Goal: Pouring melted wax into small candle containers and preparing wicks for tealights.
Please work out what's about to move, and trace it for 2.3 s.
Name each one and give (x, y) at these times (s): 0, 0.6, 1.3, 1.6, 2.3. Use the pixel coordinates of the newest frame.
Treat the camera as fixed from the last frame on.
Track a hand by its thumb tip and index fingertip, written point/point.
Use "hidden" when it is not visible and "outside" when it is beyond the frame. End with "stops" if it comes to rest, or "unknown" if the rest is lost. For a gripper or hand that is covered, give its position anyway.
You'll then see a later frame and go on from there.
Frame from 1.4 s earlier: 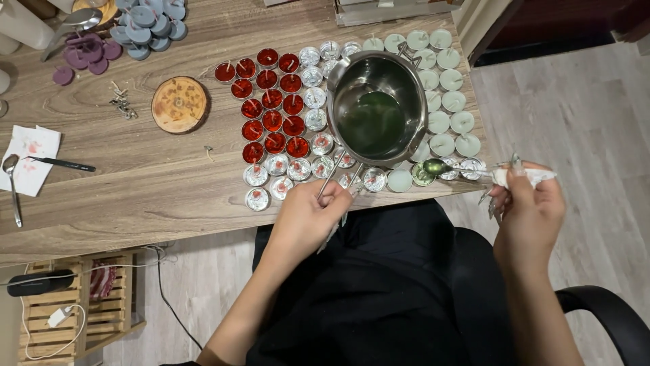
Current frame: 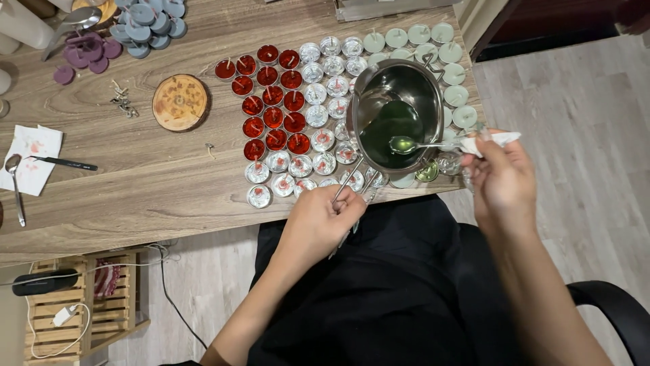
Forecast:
metal spoon with tissue-wrapped handle: (455, 143) (492, 164) (492, 171) (507, 154) (453, 147)
right hand: (483, 140)/(478, 133) (520, 163)/(515, 157) (518, 171)/(513, 171) (540, 156)/(537, 149) (477, 140)/(473, 135)

